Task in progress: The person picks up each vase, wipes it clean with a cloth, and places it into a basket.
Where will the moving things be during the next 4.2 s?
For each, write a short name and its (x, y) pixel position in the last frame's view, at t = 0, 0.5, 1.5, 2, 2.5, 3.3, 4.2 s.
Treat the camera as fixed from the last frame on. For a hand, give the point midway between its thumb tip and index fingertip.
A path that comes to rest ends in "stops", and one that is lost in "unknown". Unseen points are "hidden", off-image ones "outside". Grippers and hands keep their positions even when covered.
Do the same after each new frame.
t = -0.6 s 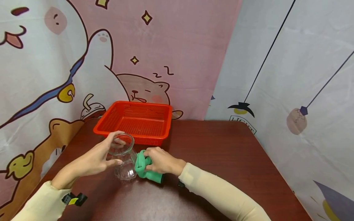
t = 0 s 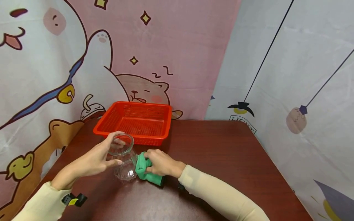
right hand: (149, 168) (149, 168) (141, 156) (142, 152) (146, 150) (159, 147) (150, 147)

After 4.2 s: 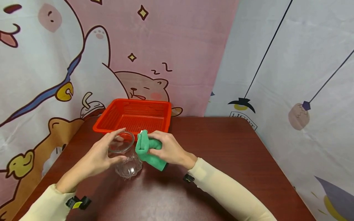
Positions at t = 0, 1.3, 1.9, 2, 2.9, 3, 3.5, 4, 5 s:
right hand: (149, 144) (141, 153) (149, 162) (150, 163) (146, 164) (146, 164) (143, 163) (140, 156) (138, 145)

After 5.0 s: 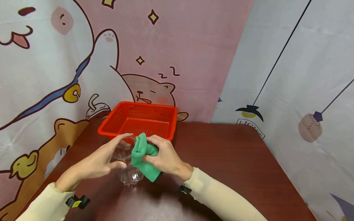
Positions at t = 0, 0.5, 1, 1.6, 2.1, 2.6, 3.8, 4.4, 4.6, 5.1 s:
right hand: (144, 150) (143, 149) (143, 152) (144, 164) (152, 172) (152, 172) (145, 158) (142, 156) (143, 153) (145, 148)

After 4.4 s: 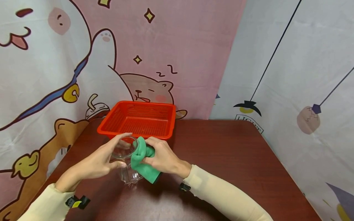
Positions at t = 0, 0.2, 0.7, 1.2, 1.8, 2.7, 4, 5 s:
right hand: (142, 153) (143, 150) (144, 145) (144, 148) (144, 155) (152, 165) (151, 165) (146, 156)

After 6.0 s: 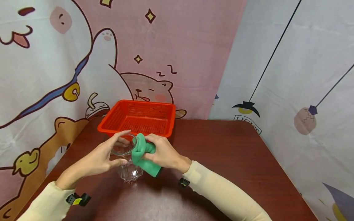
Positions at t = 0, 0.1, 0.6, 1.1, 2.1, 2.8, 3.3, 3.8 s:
right hand: (143, 149) (143, 146) (144, 143) (144, 142) (143, 154) (149, 163) stops

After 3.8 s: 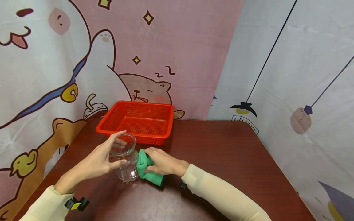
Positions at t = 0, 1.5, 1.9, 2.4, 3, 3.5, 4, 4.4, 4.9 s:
right hand: (147, 165) (144, 141) (149, 142) (161, 142) (186, 135) (202, 132) (221, 133) (238, 138) (239, 146)

